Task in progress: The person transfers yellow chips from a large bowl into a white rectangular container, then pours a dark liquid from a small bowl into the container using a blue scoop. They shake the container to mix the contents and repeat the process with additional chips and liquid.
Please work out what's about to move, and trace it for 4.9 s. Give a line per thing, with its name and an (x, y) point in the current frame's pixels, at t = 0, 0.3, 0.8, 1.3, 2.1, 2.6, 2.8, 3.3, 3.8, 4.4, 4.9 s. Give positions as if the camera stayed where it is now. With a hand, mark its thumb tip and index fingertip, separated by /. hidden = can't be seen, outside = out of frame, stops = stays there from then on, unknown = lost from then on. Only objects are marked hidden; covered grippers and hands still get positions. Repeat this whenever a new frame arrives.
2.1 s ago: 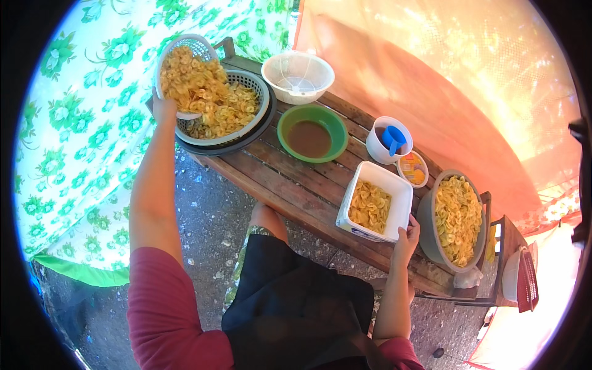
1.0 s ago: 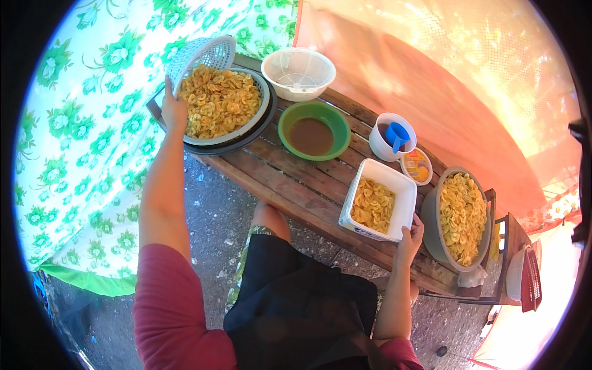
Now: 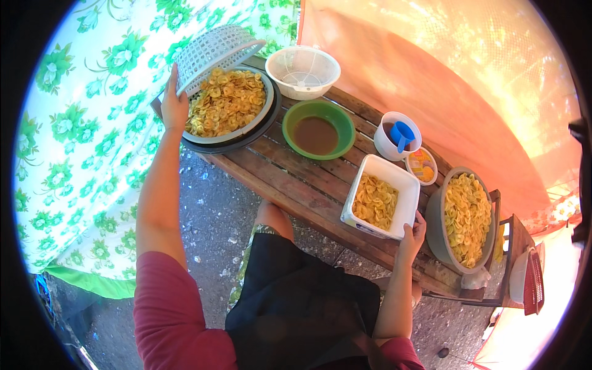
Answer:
pale blue plastic colander: (214, 57) (205, 60) (224, 58) (316, 103) (317, 115) (313, 116) (316, 118) (316, 120) (314, 119) (315, 114) (318, 111)
white rectangular container: (380, 198) (381, 197) (383, 197) (382, 199) (384, 115) (356, 76) (356, 81) (359, 92) (346, 79) (358, 77) (398, 188)
batch of glazed yellow chips: (375, 202) (375, 201) (374, 200) (374, 199) (387, 117) (310, 125) (313, 127) (314, 129) (312, 128) (313, 123) (315, 120)
left hand: (181, 92)/(174, 64) (175, 96)/(166, 69) (196, 100)/(180, 81) (290, 134)/(290, 128) (299, 131)/(286, 122) (296, 133)/(286, 122) (298, 132)/(290, 126) (296, 133)/(287, 125) (291, 131)/(284, 124) (290, 125)/(284, 119) (274, 132)/(262, 121)
right hand: (406, 224)/(415, 212) (406, 224)/(416, 211) (405, 223)/(415, 211) (404, 221)/(415, 207) (402, 86)/(391, 70) (327, 89)/(326, 80) (335, 106)/(324, 88) (337, 117)/(334, 108) (334, 114)/(324, 100) (350, 102)/(337, 85) (423, 212)/(434, 191)

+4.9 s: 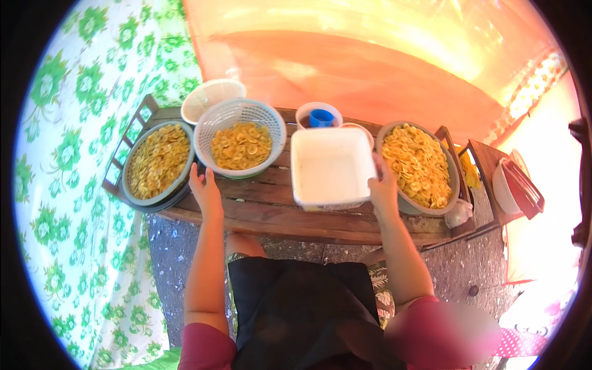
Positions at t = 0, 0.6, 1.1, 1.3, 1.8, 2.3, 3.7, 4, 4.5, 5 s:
handful of yellow chips: hidden (412, 166) (415, 168) (416, 168) (432, 159) (408, 135) (319, 175) (319, 175) (319, 175) hidden
handful of yellow chips: hidden hidden hidden hidden hidden hidden (412, 168) (410, 166) (426, 157) (437, 141)
left hand: (210, 169)/(197, 163) (398, 184)/(392, 147) (407, 184)/(402, 146) (411, 184)/(408, 148) (433, 170)/(428, 144) (412, 144)/(404, 118) (412, 156)/(396, 137) (411, 163)/(399, 140) (432, 159)/(424, 147) (440, 138)/(430, 130)
right hand: (369, 179)/(371, 156) (414, 197)/(437, 176) (408, 186)/(428, 161) (411, 185)/(424, 160) (426, 173)/(432, 154) (403, 151)/(409, 126) (411, 181)/(428, 162) (405, 176)/(425, 155) (416, 167)/(426, 149) (426, 147)/(431, 130)

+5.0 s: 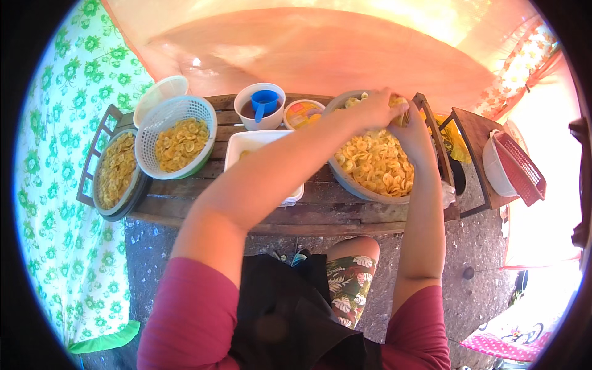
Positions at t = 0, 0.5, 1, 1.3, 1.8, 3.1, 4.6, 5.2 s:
blue plastic scoop: (264, 104) (264, 104) (264, 104) (264, 104) (261, 101) (260, 153) (261, 104) (259, 106)
handful of yellow chips: (399, 111) (268, 167) (253, 170) stops
left hand: (404, 106)/(393, 98) (280, 136)/(272, 135) (238, 159)/(234, 144) (239, 163)/(233, 150) (239, 163)/(236, 153) (233, 153)/(229, 142) stops
right hand: (384, 119)/(393, 98) (280, 156)/(280, 142) (366, 113)/(365, 107) (298, 103)/(304, 101) (274, 103)/(277, 105) (294, 169)/(286, 158) (277, 104)/(276, 102) (277, 105)/(277, 105)

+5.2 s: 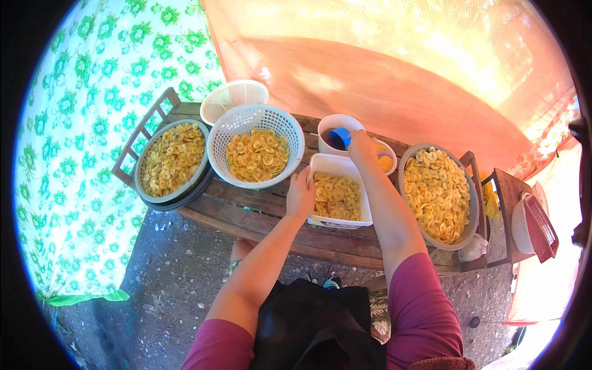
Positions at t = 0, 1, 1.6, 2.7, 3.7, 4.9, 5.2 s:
white rectangular container: (339, 191) (341, 191) (341, 191) (350, 200) (347, 213) stops
blue plastic scoop: (340, 138) (353, 134) (361, 166) (340, 141) stops
handful of yellow chips: (337, 196) (337, 196) (337, 196) (350, 203) (343, 214) (341, 221) (341, 220)
left hand: (311, 180)/(308, 168) (310, 179)/(307, 167) (310, 178)/(306, 167) (317, 193)/(311, 180) (307, 217)/(303, 198) (313, 217)/(309, 197) (312, 216)/(308, 196)
right hand: (354, 140)/(353, 139) (377, 146)/(373, 141) (387, 179)/(386, 173) (385, 216)/(397, 194) (381, 223)/(391, 205) stops

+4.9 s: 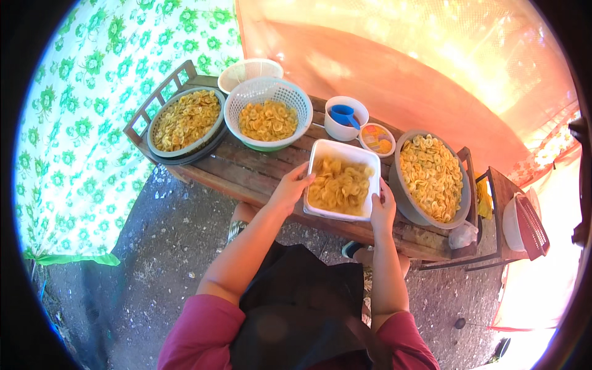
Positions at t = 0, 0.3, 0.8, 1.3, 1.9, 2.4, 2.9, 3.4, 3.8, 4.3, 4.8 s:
handful of yellow chips: (339, 185) (340, 184) (337, 183) (339, 184) (344, 172) (342, 175) (343, 177) (340, 178) (344, 172) stops

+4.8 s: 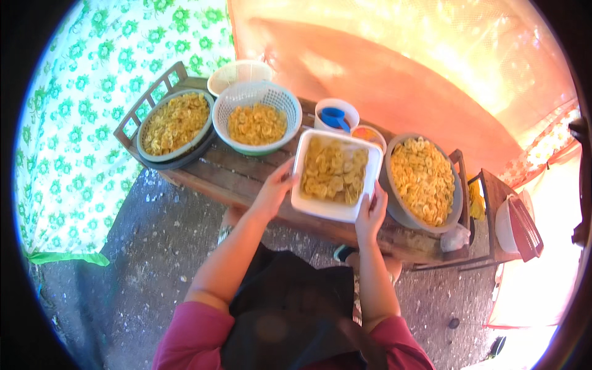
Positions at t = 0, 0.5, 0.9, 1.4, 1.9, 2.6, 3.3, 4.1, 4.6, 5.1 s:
handful of yellow chips: (334, 170) (333, 173) (325, 185) (331, 186) (332, 176) (335, 176) (331, 191) (333, 189) stops

